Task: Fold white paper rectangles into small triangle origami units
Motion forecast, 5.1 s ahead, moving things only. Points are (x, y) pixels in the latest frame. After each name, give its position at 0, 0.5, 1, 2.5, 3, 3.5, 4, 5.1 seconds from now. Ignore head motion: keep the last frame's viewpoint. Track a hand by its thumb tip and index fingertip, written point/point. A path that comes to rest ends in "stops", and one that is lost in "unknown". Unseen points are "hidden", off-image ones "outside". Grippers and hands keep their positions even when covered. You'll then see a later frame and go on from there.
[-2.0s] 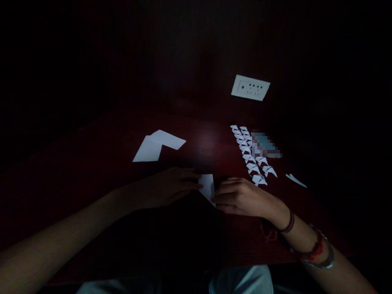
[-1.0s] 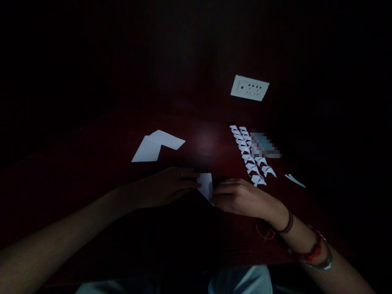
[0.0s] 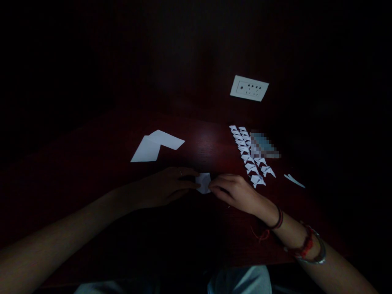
left hand: (186, 190)/(199, 188) (189, 196)/(205, 191) (185, 197)/(202, 192) (189, 194)/(205, 189) (187, 194)/(208, 189) (181, 188)/(202, 188) (181, 188)/(200, 188) (180, 188)/(198, 188)
right hand: (214, 190)/(210, 192) (218, 176)/(215, 179) (215, 197)/(208, 188) (215, 178)/(213, 171) (214, 177)/(212, 173) (216, 188)/(207, 190) (213, 192)/(204, 190) (215, 193)/(206, 191)

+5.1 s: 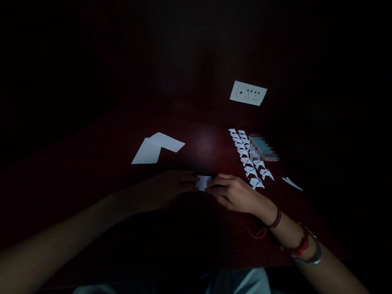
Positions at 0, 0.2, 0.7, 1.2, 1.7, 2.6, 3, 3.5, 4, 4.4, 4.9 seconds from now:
left hand: (181, 191)/(199, 191) (182, 191)/(197, 191) (186, 190)/(201, 191) (186, 190)/(200, 191) (183, 189)/(198, 190) (197, 187)/(203, 173) (197, 184)/(197, 180) (197, 178)/(202, 167) (197, 180)/(198, 178) (196, 181)/(197, 177) (195, 187)/(200, 180)
right hand: (215, 196)/(206, 194) (218, 197)/(208, 197) (215, 196)/(204, 193) (212, 194)/(204, 194) (220, 191)/(215, 193) (211, 185)/(206, 177) (212, 182)/(205, 173) (210, 176)/(207, 176) (209, 179)/(208, 173) (212, 182)/(209, 181) (207, 192)/(207, 178)

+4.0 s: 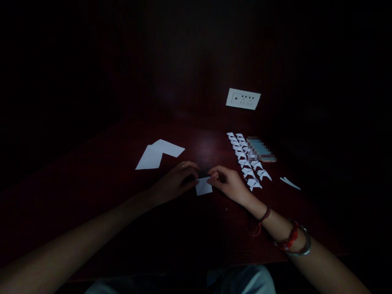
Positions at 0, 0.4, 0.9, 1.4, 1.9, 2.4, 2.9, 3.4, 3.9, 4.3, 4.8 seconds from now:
small creased white paper: (204, 186) (201, 187) (202, 187) (201, 187) (200, 187) (201, 190) (207, 179) (203, 182) (204, 184) (202, 184) (201, 172)
left hand: (198, 182)/(199, 181) (197, 183)/(198, 180) (196, 189)/(200, 182) (196, 190)/(197, 183) (195, 189)/(194, 187) (193, 190)/(197, 189) (198, 188)/(204, 178) (201, 182)/(203, 180) (201, 180)/(203, 184) (198, 177)/(197, 181) (194, 165)/(192, 170)
right hand: (209, 181)/(208, 176) (212, 183)/(209, 182) (207, 193)/(207, 180) (206, 194)/(203, 180) (211, 189)/(210, 189) (213, 188)/(207, 188) (208, 184)/(210, 166) (209, 182)/(204, 181) (208, 183)/(205, 185) (213, 182)/(212, 185) (212, 174)/(209, 171)

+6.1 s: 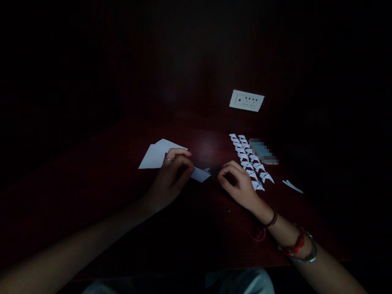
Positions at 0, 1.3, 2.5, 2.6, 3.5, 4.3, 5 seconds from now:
small creased white paper: (201, 175) (211, 173) (207, 177) (205, 179) (205, 187) (206, 188) (205, 184)
left hand: (189, 166)/(191, 170) (205, 180)/(210, 177) (198, 174)/(200, 176) (195, 172)/(198, 173) (198, 182)/(203, 182) (197, 183)/(205, 178) (193, 177)/(200, 175)
right hand: (221, 178)/(219, 180) (217, 180)/(214, 181) (218, 185)/(217, 186) (220, 184)/(218, 186) (215, 194)/(215, 191) (215, 192)/(210, 183) (220, 184)/(218, 186)

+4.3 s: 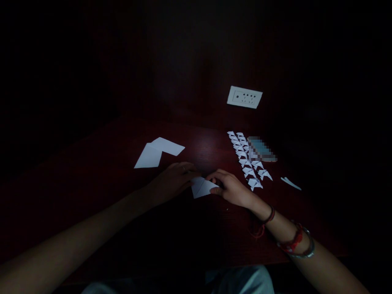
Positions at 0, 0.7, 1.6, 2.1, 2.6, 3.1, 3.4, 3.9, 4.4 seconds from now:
left hand: (194, 182)/(202, 176) (189, 176)/(196, 173) (187, 187)/(200, 188) (190, 182)/(198, 178) (197, 185)/(200, 175) (198, 185)/(201, 173) (198, 185)/(202, 173) (199, 187)/(203, 176) (199, 187)/(203, 179)
right hand: (212, 191)/(206, 182) (217, 182)/(215, 184) (219, 190)/(212, 196) (213, 196)/(205, 186) (207, 198)/(204, 173) (207, 198)/(204, 173) (208, 198)/(209, 162) (208, 201)/(209, 161) (210, 188)/(209, 161)

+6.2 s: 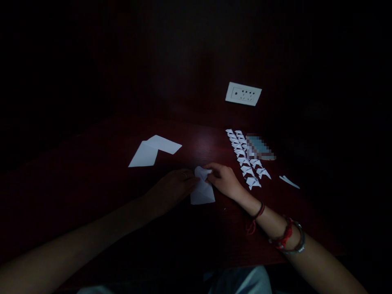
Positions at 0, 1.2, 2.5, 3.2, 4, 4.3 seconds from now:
small creased white paper: (203, 185) (196, 165) (198, 169) stops
left hand: (195, 188)/(199, 185) (192, 176)/(193, 166) (198, 176)/(200, 170) stops
right hand: (211, 177)/(202, 170) (208, 174)/(203, 170) stops

